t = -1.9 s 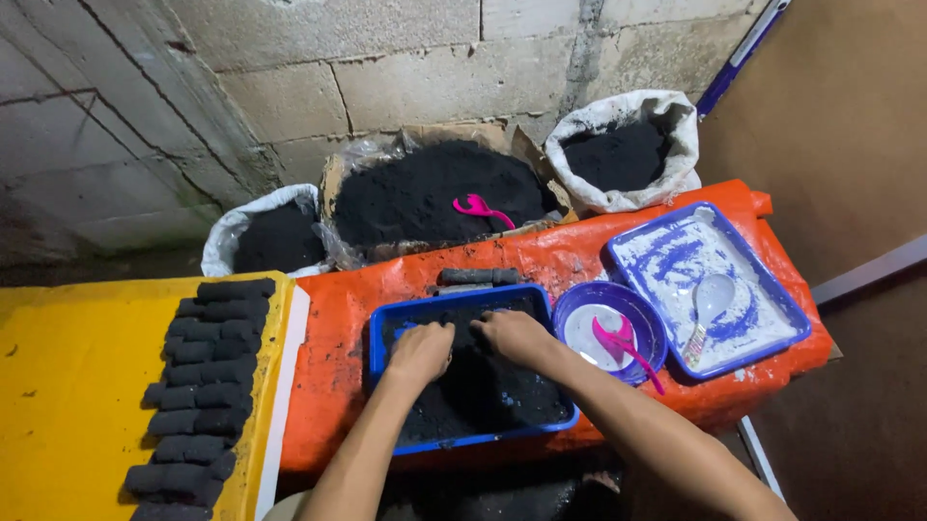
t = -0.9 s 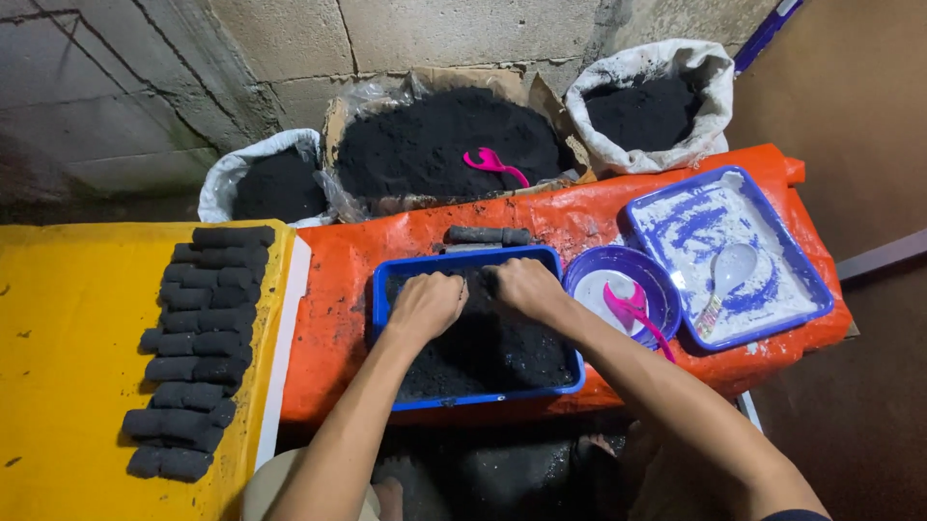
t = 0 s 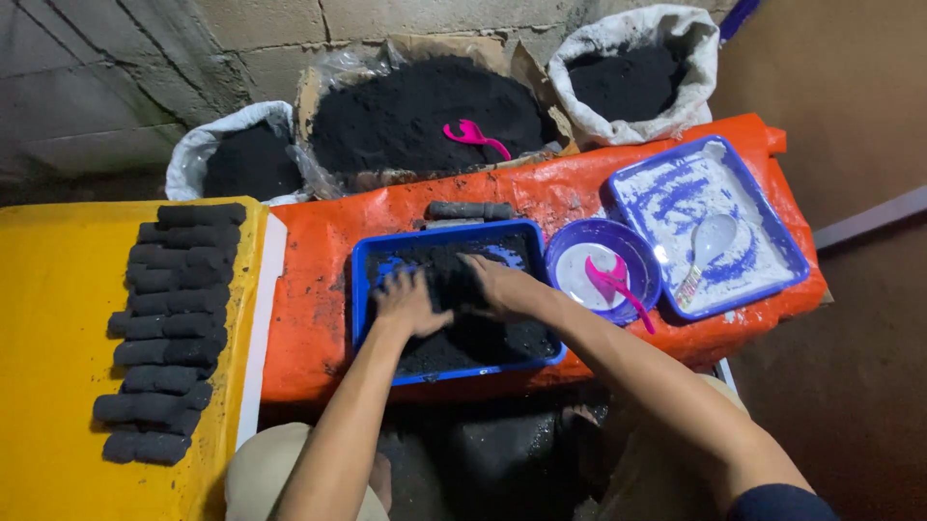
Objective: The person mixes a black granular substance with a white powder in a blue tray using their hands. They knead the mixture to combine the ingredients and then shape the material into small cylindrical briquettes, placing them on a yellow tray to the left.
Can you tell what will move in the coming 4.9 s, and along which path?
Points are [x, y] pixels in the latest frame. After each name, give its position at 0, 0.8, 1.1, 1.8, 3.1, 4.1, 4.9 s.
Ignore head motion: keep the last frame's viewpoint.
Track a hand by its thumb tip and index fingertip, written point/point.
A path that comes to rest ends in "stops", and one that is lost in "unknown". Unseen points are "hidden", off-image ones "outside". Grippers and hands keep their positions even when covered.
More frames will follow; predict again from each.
left hand: [457, 316]/[419, 269] [440, 322]/[438, 269] [433, 323]/[438, 284] [429, 280]/[424, 256] [431, 317]/[420, 293] [439, 330]/[440, 292] [445, 272]/[437, 257]
right hand: [469, 314]/[457, 255] [456, 331]/[443, 271] [463, 303]/[449, 286] [480, 266]/[480, 254] [500, 323]/[491, 267] [464, 319]/[458, 300] [477, 278]/[468, 244]

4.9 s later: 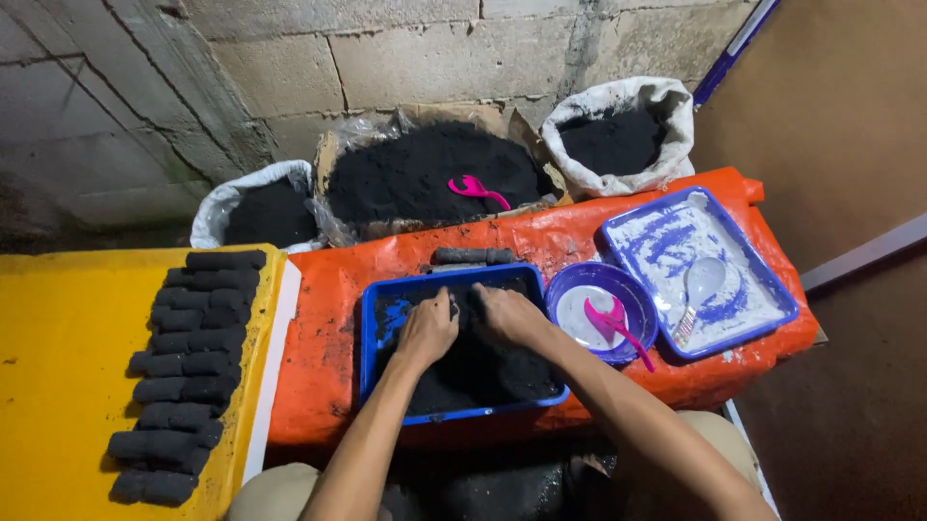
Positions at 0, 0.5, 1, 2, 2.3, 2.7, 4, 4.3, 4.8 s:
left hand: [453, 311]/[445, 297] [446, 312]/[444, 323] [462, 361]/[417, 315] [467, 317]/[456, 321] [455, 298]/[449, 267] [435, 292]/[436, 287] [444, 311]/[450, 285] [437, 312]/[441, 304] [432, 320]/[431, 321]
right hand: [483, 317]/[474, 285] [473, 318]/[474, 297] [501, 384]/[492, 299] [475, 337]/[471, 327] [482, 304]/[477, 284] [471, 298]/[459, 279] [468, 314]/[464, 293] [483, 311]/[477, 299] [484, 328]/[474, 303]

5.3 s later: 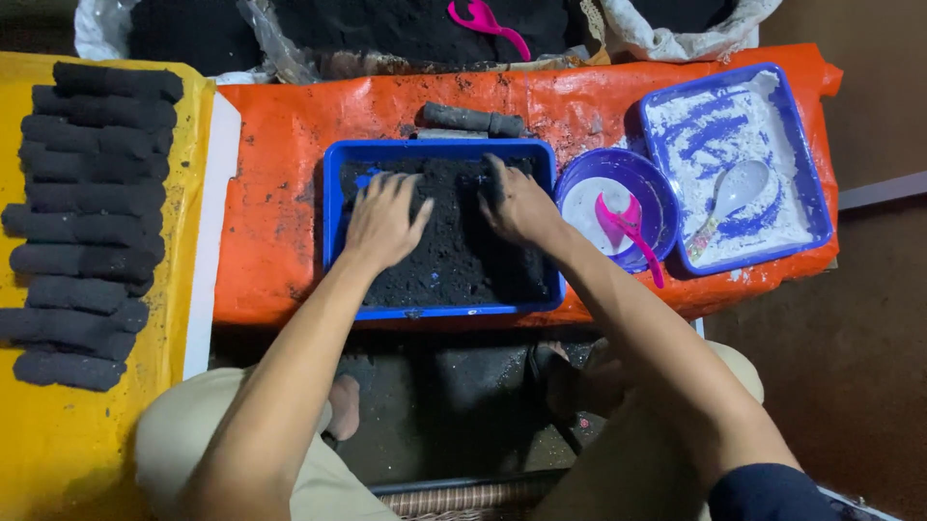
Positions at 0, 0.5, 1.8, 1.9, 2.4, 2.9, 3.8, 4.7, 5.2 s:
left hand: [428, 202]/[418, 178] [465, 225]/[430, 181] [417, 187]/[428, 144] [412, 186]/[426, 153] [427, 187]/[425, 179] [396, 188]/[417, 165] [412, 209]/[402, 206] [416, 283]/[401, 257] [418, 235]/[397, 178]
right hand: [480, 203]/[491, 166] [435, 267]/[432, 181] [471, 202]/[461, 166] [473, 198]/[462, 160] [468, 191]/[477, 174] [482, 193]/[478, 175] [483, 200]/[488, 204] [499, 265]/[470, 221] [459, 217]/[445, 172]

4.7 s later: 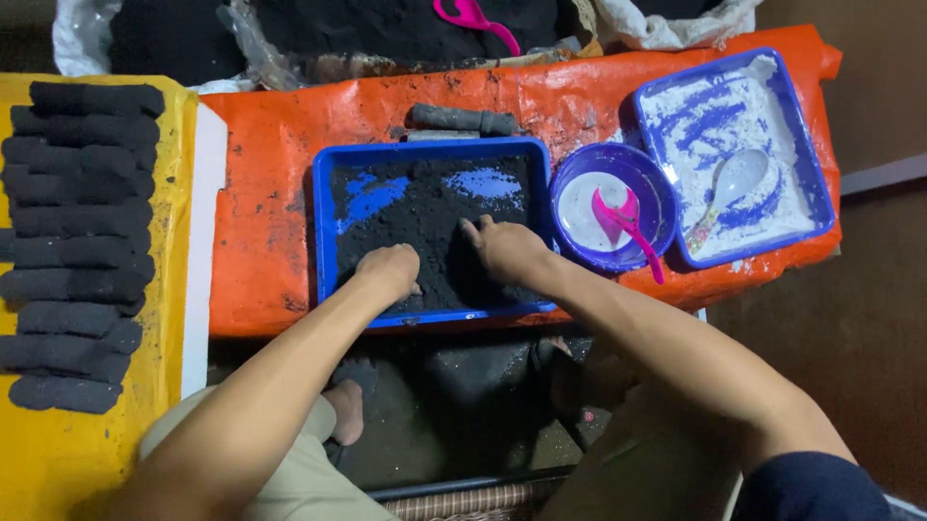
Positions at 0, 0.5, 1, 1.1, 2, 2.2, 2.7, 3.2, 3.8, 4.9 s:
left hand: [415, 289]/[399, 263] [415, 242]/[392, 185] [400, 216]/[395, 212] [398, 214]/[392, 213] [407, 224]/[402, 224] [415, 225]/[410, 221] [425, 211]/[413, 196] [417, 205]/[403, 195] [404, 265]/[393, 261] [391, 244]/[373, 231]
right hand: [498, 270]/[468, 226] [456, 222]/[441, 177] [430, 182]/[419, 177] [433, 183]/[425, 181] [479, 214]/[483, 214] [476, 222]/[478, 216] [455, 248]/[443, 224] [470, 209]/[467, 195] [474, 213]/[472, 210] [435, 261]/[415, 224]

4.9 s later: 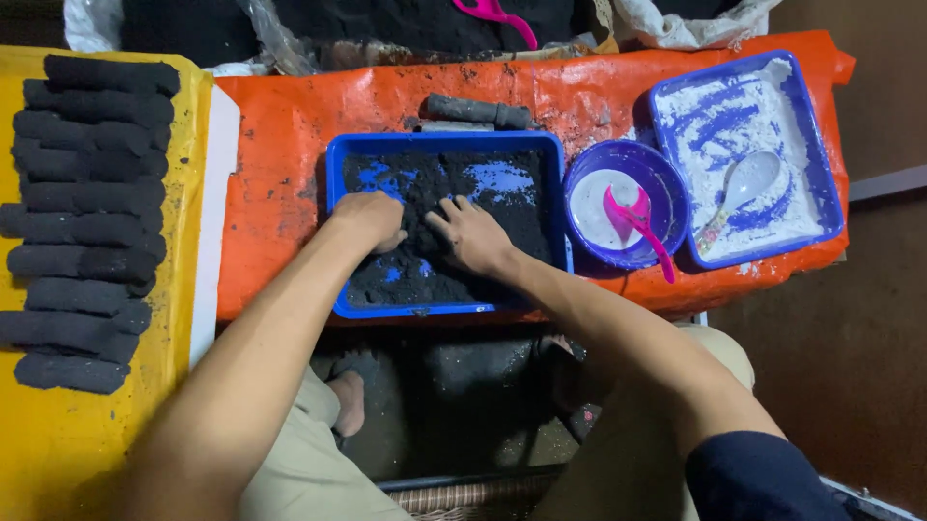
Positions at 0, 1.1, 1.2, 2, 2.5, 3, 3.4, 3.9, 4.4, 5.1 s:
left hand: [404, 236]/[385, 222] [402, 233]/[386, 224] [403, 232]/[386, 224] [448, 298]/[424, 198] [436, 255]/[442, 208] [441, 201]/[442, 171] [426, 186]/[418, 181] [441, 182]/[427, 186] [415, 186]/[431, 175] [435, 191]/[433, 186]
right hand: [446, 255]/[428, 217] [492, 203]/[473, 175] [491, 200]/[477, 177] [470, 291]/[470, 190] [466, 248]/[455, 208] [496, 210]/[484, 173] [498, 208]/[476, 158] [481, 182]/[481, 176] [494, 195]/[482, 175] [472, 245]/[477, 183]

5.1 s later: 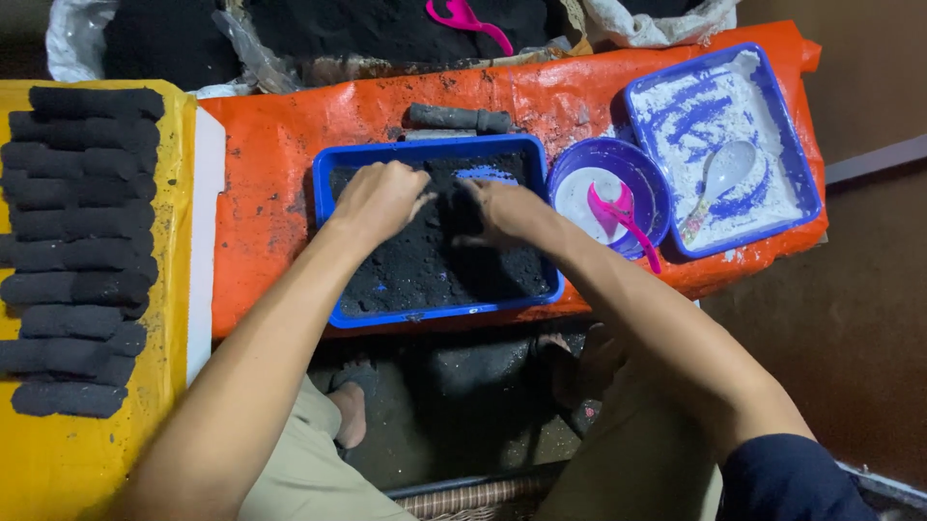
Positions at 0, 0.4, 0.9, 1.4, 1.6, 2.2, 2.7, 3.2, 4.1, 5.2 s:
left hand: [420, 195]/[417, 190] [420, 190]/[406, 171] [396, 188]/[385, 187] [385, 201]/[372, 200] [385, 205]/[374, 202] [387, 202]/[379, 194] [384, 213]/[377, 208] [388, 221]/[374, 214] [378, 222]/[372, 216] [402, 226]/[394, 206]
right hand: [459, 246]/[461, 185] [407, 271]/[400, 228] [452, 219]/[432, 166] [445, 202]/[438, 164] [454, 192]/[440, 163] [462, 172]/[446, 144] [449, 185]/[442, 163] [459, 187]/[448, 153] [434, 229]/[448, 223] [472, 179]/[469, 169]

